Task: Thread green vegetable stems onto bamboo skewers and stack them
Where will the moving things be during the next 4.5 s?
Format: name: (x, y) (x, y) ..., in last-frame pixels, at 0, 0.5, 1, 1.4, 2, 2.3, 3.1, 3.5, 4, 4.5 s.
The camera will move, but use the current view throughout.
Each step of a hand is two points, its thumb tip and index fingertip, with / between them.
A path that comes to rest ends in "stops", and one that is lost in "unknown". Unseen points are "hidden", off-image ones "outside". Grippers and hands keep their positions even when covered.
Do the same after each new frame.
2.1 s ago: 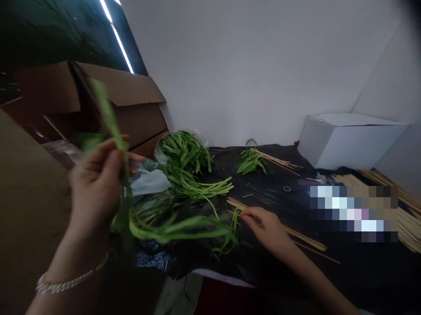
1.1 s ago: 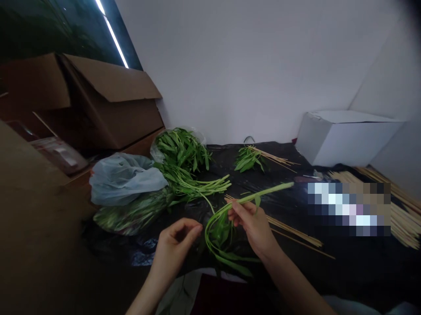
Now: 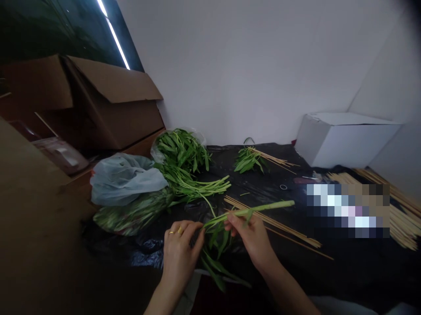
leafy water spinach stalk: (218, 220) (212, 222) (212, 230) (208, 231) (222, 222) (213, 227) (206, 242) (210, 239) (156, 271) (125, 251)
left hand: (202, 231)/(202, 228) (192, 227)/(194, 229) (195, 233)/(199, 231) (187, 239)/(189, 240) (142, 226)/(141, 226) (140, 214)/(141, 212) (206, 233)/(205, 248) (200, 249)/(207, 255) (164, 220)/(162, 228) (130, 201)/(133, 198)
right hand: (228, 215)/(225, 217) (228, 215)/(225, 219) (227, 220)/(224, 227) (219, 230)/(217, 227) (244, 220)/(239, 217) (232, 222)/(228, 220) (218, 226)/(216, 230) (220, 223)/(217, 226) (227, 220)/(220, 223) (201, 286)/(196, 288)

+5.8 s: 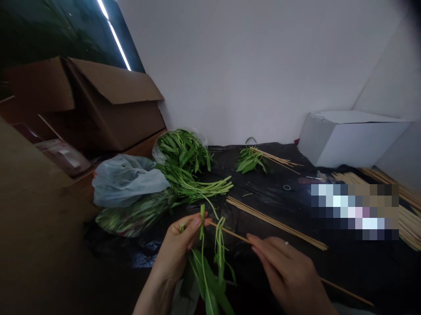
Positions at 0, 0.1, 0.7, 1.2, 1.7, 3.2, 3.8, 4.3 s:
leafy water spinach stalk: (204, 267) (204, 267) (201, 267) (200, 265) (212, 264) (226, 261) stops
left hand: (202, 216)/(209, 217) (202, 217)/(209, 218) (204, 220)/(206, 221) (207, 224)/(204, 230) (208, 218)/(214, 222) (217, 234)/(218, 228) (211, 222)/(213, 217) (211, 221)/(212, 218)
right hand: (261, 253)/(245, 237) (261, 252)/(245, 237) (261, 254)/(244, 240) (260, 255)/(242, 241) (253, 249)/(239, 238) (260, 252)/(245, 243) stops

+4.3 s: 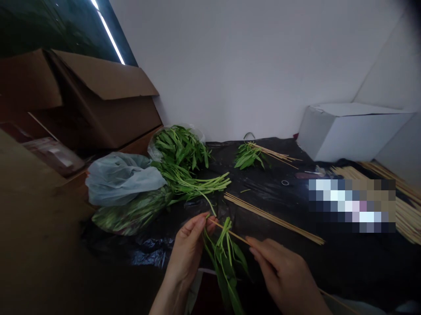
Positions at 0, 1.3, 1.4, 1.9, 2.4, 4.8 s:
bamboo skewer with greens: (276, 261) (271, 263) (271, 263) (270, 261) (267, 249) (272, 148)
left hand: (207, 219)/(208, 215) (207, 217)/(207, 215) (207, 217)/(207, 215) (213, 220)/(215, 220) (224, 228)/(226, 224) unknown
right hand: (257, 250)/(244, 242) (253, 252)/(240, 242) (253, 252)/(240, 242) (252, 250)/(239, 240) (248, 239)/(237, 232) (274, 147)/(273, 148)

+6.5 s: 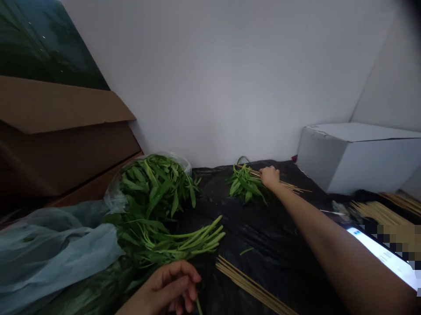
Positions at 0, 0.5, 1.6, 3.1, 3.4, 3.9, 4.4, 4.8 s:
bamboo skewer with greens: (273, 180) (282, 168) outside hidden hidden hidden hidden hidden
left hand: (195, 278)/(198, 284) (204, 236)/(208, 238) (209, 310)/(211, 279) outside outside outside outside outside
right hand: (260, 173)/(260, 175) (265, 161)/(261, 161) (243, 270)/(246, 269) unknown

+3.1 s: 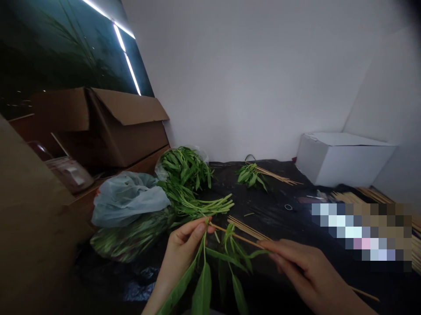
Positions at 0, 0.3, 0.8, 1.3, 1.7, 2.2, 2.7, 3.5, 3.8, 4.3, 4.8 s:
bamboo skewer with greens: (280, 255) (281, 256) (282, 257) (283, 260) (284, 260) (286, 261) (287, 264) (286, 269) (283, 271) (281, 272) (276, 274)
left hand: (210, 225)/(210, 221) (208, 224)/(209, 218) (211, 225)/(211, 221) (208, 225)/(210, 221) (208, 226)/(211, 222) (213, 229)/(214, 226) (215, 229)/(214, 226) (216, 231)/(215, 229) (217, 232)/(215, 229) stops
right hand: (273, 256)/(255, 246) (275, 259)/(256, 249) (274, 259)/(256, 248) (276, 260)/(257, 250) (275, 261)/(257, 251) (278, 265)/(259, 254) (276, 264)/(258, 254) (278, 269)/(258, 255) (274, 269)/(256, 267) (269, 269)/(250, 260) (264, 270)/(247, 262)

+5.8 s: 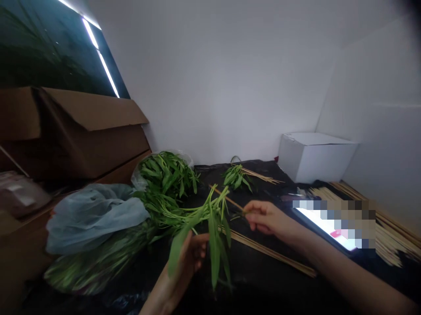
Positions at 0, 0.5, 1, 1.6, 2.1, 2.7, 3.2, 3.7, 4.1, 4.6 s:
bamboo skewer with greens: (257, 219) (259, 173) (260, 178) stops
leafy water spinach stalk: hidden hidden hidden (189, 213) (176, 221) (165, 304) outside (145, 301) outside outside
right hand: (246, 216)/(243, 215) (250, 170)/(251, 171) (252, 181)/(249, 182) (196, 216)/(195, 218) (207, 251)/(201, 255) (183, 314)/(175, 291) outside (236, 285)/outside (188, 290)/(188, 292) (200, 282)/(195, 287)

